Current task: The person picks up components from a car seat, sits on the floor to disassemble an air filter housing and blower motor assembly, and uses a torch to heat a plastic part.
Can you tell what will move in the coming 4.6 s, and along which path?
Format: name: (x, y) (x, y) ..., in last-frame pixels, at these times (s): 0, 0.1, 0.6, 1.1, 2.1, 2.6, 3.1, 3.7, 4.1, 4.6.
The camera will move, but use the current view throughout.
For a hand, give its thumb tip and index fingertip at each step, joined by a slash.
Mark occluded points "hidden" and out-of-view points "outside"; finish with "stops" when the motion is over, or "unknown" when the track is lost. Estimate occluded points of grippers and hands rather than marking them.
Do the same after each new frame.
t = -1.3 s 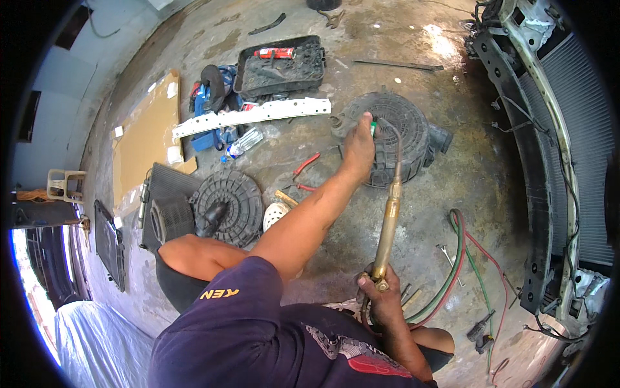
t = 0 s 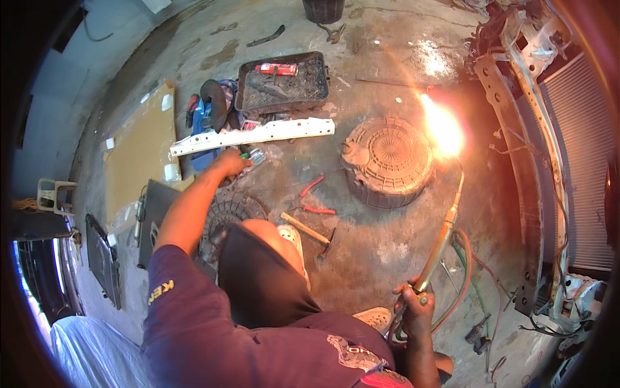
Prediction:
brass gas torch: (443, 236) (447, 230) (454, 183) (444, 170) (417, 153) (410, 156) (420, 160) (395, 144) (388, 137) (370, 106)
green lighter: (244, 155) (239, 152) (249, 108) (227, 106) (195, 101) (199, 117) (203, 134) (214, 109) (230, 131) (235, 145)
blue and black tool bag: (213, 116) (213, 116) (213, 116) (219, 116) (219, 114) (220, 118) (224, 120) stops
left hand: (253, 164)/(239, 162) (247, 156)/(235, 154) (256, 104)/(254, 112) (232, 111)/(225, 104) (205, 105)/(193, 103) (212, 139)/(208, 140) (199, 138)/(198, 137) (216, 110)/(210, 115) (231, 135)/(227, 139) (236, 149)/(230, 152)
right hand: (406, 290)/(412, 281) (414, 289)/(424, 271) (431, 253)/(436, 256) (424, 232)/(427, 238) (405, 217)/(411, 222) (398, 215)/(405, 225) (407, 221)/(412, 232) (384, 212)/(396, 219) (377, 201)/(391, 208) (362, 179)/(375, 188)

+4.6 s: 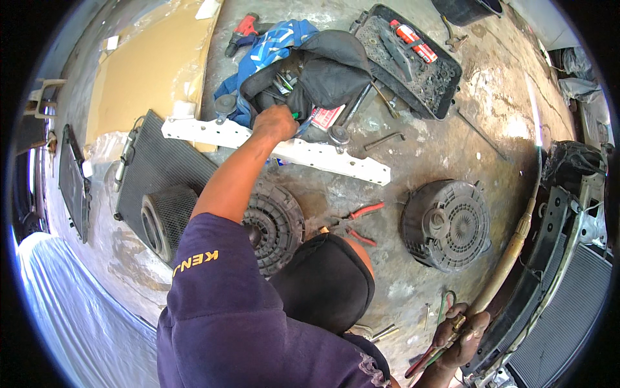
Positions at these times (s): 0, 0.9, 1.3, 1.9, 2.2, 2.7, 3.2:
brass gas torch: (510, 256) (509, 261) (508, 261) (507, 265) (510, 283) (502, 306) (520, 298)
green lighter: (294, 115) (256, 31) (255, 30) (281, 49) (272, 55) (211, 93) (297, 78)
left hand: (295, 123)/(282, 118) (271, 36)/(252, 40) (263, 36)/(252, 43) (278, 54)/(273, 55) (274, 64)/(264, 65) (231, 91)/(229, 94) (289, 85)/(282, 76)
right hand: (471, 331)/(468, 327) (474, 330)/(472, 327) (471, 329)/(472, 327) (472, 336)/(471, 329) (471, 346)/(469, 342) (461, 361)/(461, 353) (475, 358)/(474, 351)

